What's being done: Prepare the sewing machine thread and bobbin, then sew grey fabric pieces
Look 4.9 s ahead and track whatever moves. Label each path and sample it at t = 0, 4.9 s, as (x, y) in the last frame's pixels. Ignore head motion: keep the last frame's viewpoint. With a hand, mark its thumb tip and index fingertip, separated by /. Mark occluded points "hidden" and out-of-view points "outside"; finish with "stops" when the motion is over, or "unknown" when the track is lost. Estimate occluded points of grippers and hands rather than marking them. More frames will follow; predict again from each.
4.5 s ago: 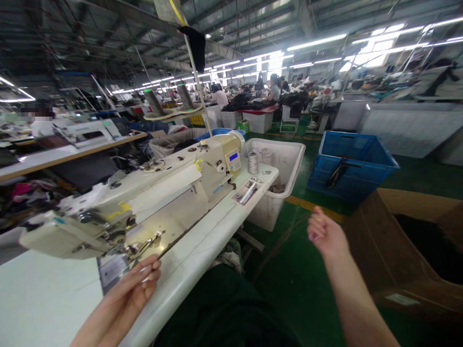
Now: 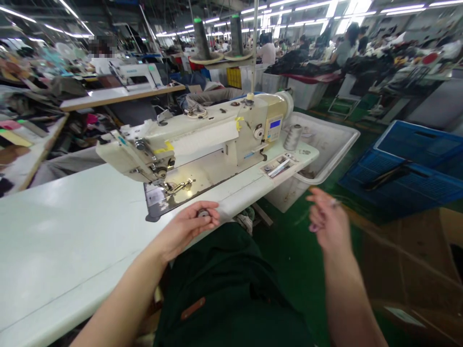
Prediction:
small metal bobbin: (204, 214) (102, 231)
left hand: (209, 219)/(213, 207) (111, 225)/(108, 213)

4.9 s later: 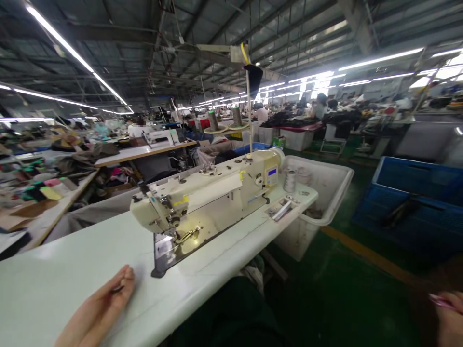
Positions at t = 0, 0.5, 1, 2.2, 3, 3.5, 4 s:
small metal bobbin: (120, 284) (233, 268) (170, 267) (226, 265) (191, 264) hidden hidden
small pink-handled thread snips: hidden (265, 311) (443, 313) (295, 281) (381, 275) (313, 267) (361, 310)
bundle of brown thread: hidden (246, 280) hidden (273, 262) (283, 268) (289, 271) (317, 296)
left hand: (128, 278)/(129, 263) (240, 271)/(243, 261) (172, 272)/(179, 255) (230, 267)/(234, 259) (197, 267)/(199, 260) (293, 287)/(291, 274) (302, 281)/(297, 285)

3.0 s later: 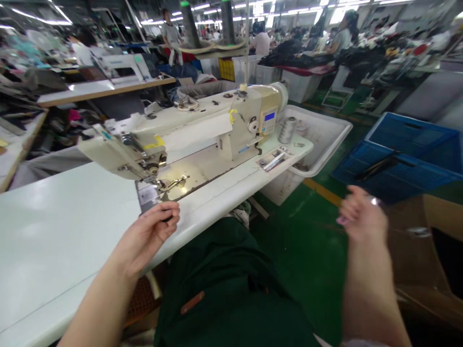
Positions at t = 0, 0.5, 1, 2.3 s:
small pink-handled thread snips: (350, 216) (293, 212) (330, 242) (314, 251)
bundle of brown thread: (264, 214) (270, 216) (291, 233) (293, 225)
left hand: (174, 217)/(176, 211) (271, 227)/(271, 218) (279, 222)/(274, 225) (292, 223)/(288, 231)
right hand: (353, 190)/(352, 192) (281, 207)/(275, 212) (311, 220)/(310, 226) (307, 223)/(302, 225)

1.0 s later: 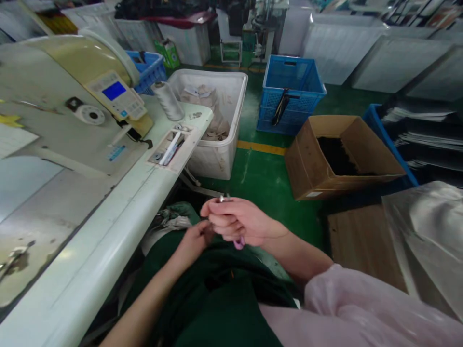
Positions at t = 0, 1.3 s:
small pink-handled thread snips: (232, 226) (245, 224)
bundle of brown thread: (210, 229) (218, 212)
left hand: (204, 219)/(204, 222) (215, 212)/(214, 222)
right hand: (208, 213)/(206, 223) (231, 200)/(226, 207)

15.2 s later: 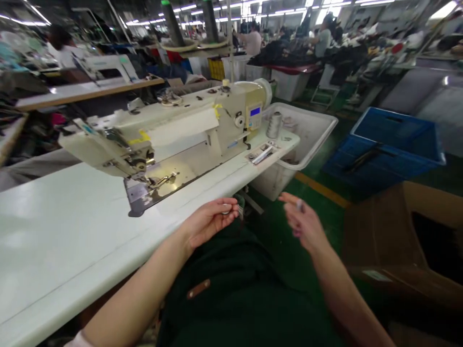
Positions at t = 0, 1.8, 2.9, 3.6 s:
small metal bobbin: (226, 209) (192, 199) (212, 202) (192, 187)
small pink-handled thread snips: (299, 220) (356, 225) (334, 225) (323, 230)
left hand: (230, 209)/(234, 202) (193, 203)/(197, 192) (212, 205)/(216, 195) (195, 186)/(199, 180)
right hand: (282, 210)/(279, 200) (348, 205)/(345, 203) (315, 204)/(311, 201) (319, 206)/(317, 207)

